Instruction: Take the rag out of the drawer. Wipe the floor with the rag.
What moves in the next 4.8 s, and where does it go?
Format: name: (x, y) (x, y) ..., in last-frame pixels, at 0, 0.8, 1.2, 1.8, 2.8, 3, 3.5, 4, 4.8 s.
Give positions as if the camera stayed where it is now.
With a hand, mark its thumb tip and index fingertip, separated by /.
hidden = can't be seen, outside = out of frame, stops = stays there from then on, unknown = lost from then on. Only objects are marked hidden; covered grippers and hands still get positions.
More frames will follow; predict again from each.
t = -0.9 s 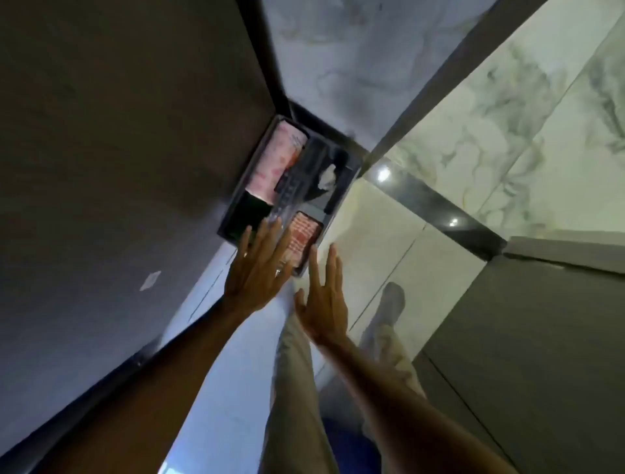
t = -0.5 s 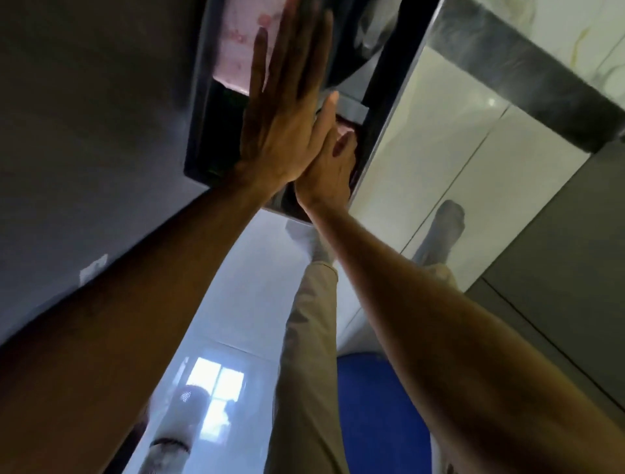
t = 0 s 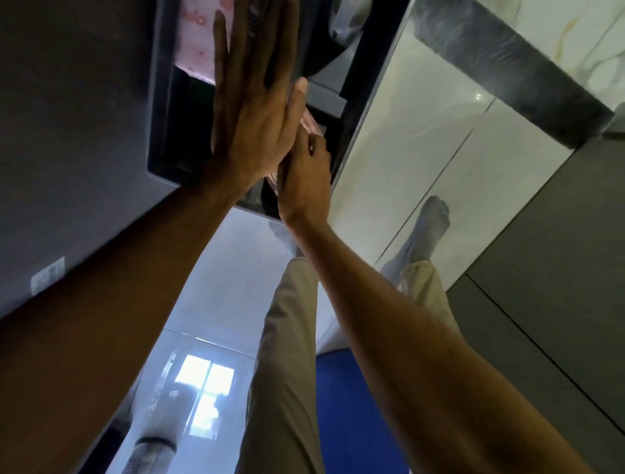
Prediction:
red and white checkered rag: (309, 125) outside (488, 70) (448, 63) (433, 17) (471, 67) (482, 103) (492, 104) (576, 123)
left hand: (312, 71)/(278, 14) (535, 182)/(506, 147) (427, 101)/(417, 73) (405, 97)/(397, 66) (408, 90)/(393, 64) (414, 90)/(395, 64) (417, 89)/(397, 62) (435, 108)/(435, 78) (468, 121)/(476, 92)
right hand: (275, 151)/(300, 121) outside (473, 83)/(483, 64) (435, 83)/(445, 58) (412, 41)/(426, 4) (446, 87)/(460, 57) (455, 118)/(472, 93) (465, 117)/(485, 93) (559, 117)/(581, 117)

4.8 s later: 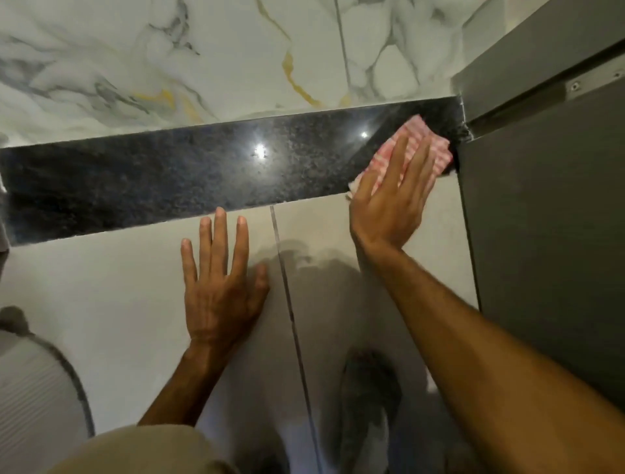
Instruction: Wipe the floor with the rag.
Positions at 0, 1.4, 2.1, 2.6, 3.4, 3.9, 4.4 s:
red and white checkered rag: (408, 154) (389, 172) (305, 137) (253, 153) (21, 179) (28, 176) (37, 167)
left hand: (260, 260)/(235, 218) (254, 260)/(232, 218) (196, 264)/(159, 232) (144, 303)/(105, 274) (117, 316)/(76, 288) (118, 316)/(82, 288) (118, 313)/(86, 289)
right hand: (377, 164)/(411, 138) (368, 190)/(397, 152) (273, 160)/(305, 112) (225, 177)/(251, 127) (42, 234)/(10, 175) (30, 230)/(11, 168) (36, 222)/(17, 166)

